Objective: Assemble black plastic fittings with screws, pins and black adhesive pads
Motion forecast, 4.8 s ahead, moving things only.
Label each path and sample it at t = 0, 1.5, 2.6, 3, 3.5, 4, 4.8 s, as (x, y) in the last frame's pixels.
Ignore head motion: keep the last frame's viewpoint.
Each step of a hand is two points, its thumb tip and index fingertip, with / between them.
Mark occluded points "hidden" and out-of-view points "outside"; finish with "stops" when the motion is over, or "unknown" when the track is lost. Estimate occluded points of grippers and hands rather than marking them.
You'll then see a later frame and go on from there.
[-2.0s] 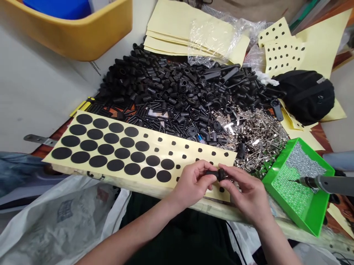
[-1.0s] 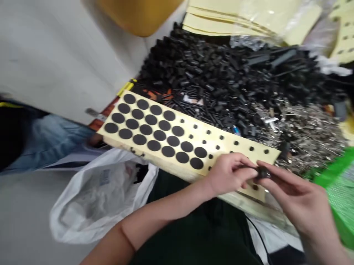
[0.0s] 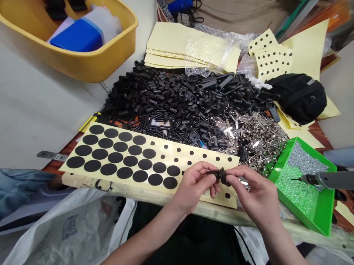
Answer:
black plastic ring-ended arm: (213, 174) (215, 177) (213, 176) (212, 180) (207, 178) (207, 177) (212, 182)
black plastic disc with stem: (222, 175) (225, 178) (223, 178) (222, 180) (219, 179) (217, 178) (222, 183)
left hand: (220, 177)/(217, 173) (222, 180)/(217, 177) (222, 179)/(222, 173) (227, 193)/(221, 174) (222, 190)/(220, 175) (225, 190)/(220, 172) (226, 190)/(226, 180)
right hand: (227, 174)/(226, 178) (224, 185)/(223, 168) (230, 178)/(228, 178) (231, 180)/(228, 182) (227, 179)/(226, 186) (222, 178)/(221, 184) (228, 180)/(228, 188)

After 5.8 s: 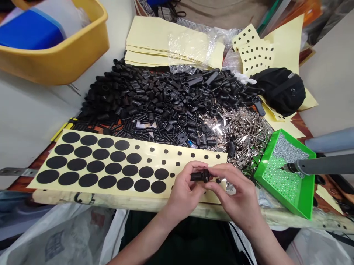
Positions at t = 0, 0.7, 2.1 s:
black plastic ring-ended arm: (196, 177) (207, 179) (209, 182)
black plastic disc with stem: (206, 175) (218, 178) (218, 183)
left hand: (211, 183)/(208, 169) (216, 185)/(213, 178) (212, 187)/(211, 186)
right hand: (209, 181)/(209, 171) (218, 184)/(217, 171) (216, 188)/(215, 182)

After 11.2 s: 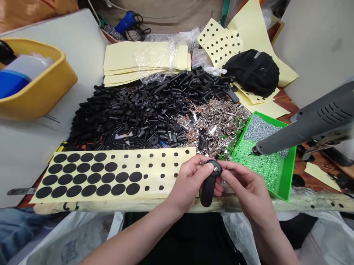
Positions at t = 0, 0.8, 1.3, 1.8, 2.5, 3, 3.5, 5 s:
black plastic ring-ended arm: (210, 182) (210, 176) (233, 182) (231, 180) (228, 178) stops
black plastic disc with stem: (215, 169) (224, 168) (240, 181) (235, 178) stops
gray electric screwdriver: (310, 124) (303, 99) outside outside outside outside outside outside
left hand: (217, 164)/(216, 165) (227, 163)/(217, 157) (244, 183)/(239, 174) (240, 180)/(235, 173) (236, 180)/(232, 172) stops
right hand: (223, 172)/(219, 164) (301, 124)/(273, 108) (352, 173)/(331, 165) outside/(339, 179) outside/(352, 184) unknown

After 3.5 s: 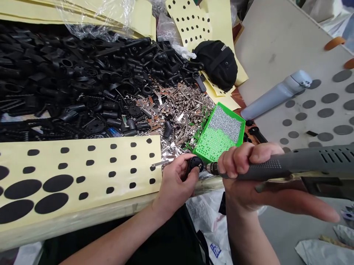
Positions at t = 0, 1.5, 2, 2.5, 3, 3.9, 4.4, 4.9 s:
black plastic ring-ended arm: (191, 167) (193, 167) (194, 171) (193, 170) (193, 170) (193, 172) (191, 166) (149, 173)
black plastic disc with stem: (197, 164) (199, 165) (200, 167) (200, 166) (200, 166) (199, 166) (197, 163) (158, 163)
gray electric screwdriver: (293, 166) (308, 159) (303, 155) (300, 172) (288, 166) (273, 154) (317, 159) (281, 148)
left hand: (200, 168)/(198, 161) (202, 168)/(198, 161) (203, 171)/(201, 162) (202, 172)/(202, 162) (202, 174)/(202, 162) (198, 173)/(201, 163) (200, 170)/(198, 158) (163, 183)/(153, 150)

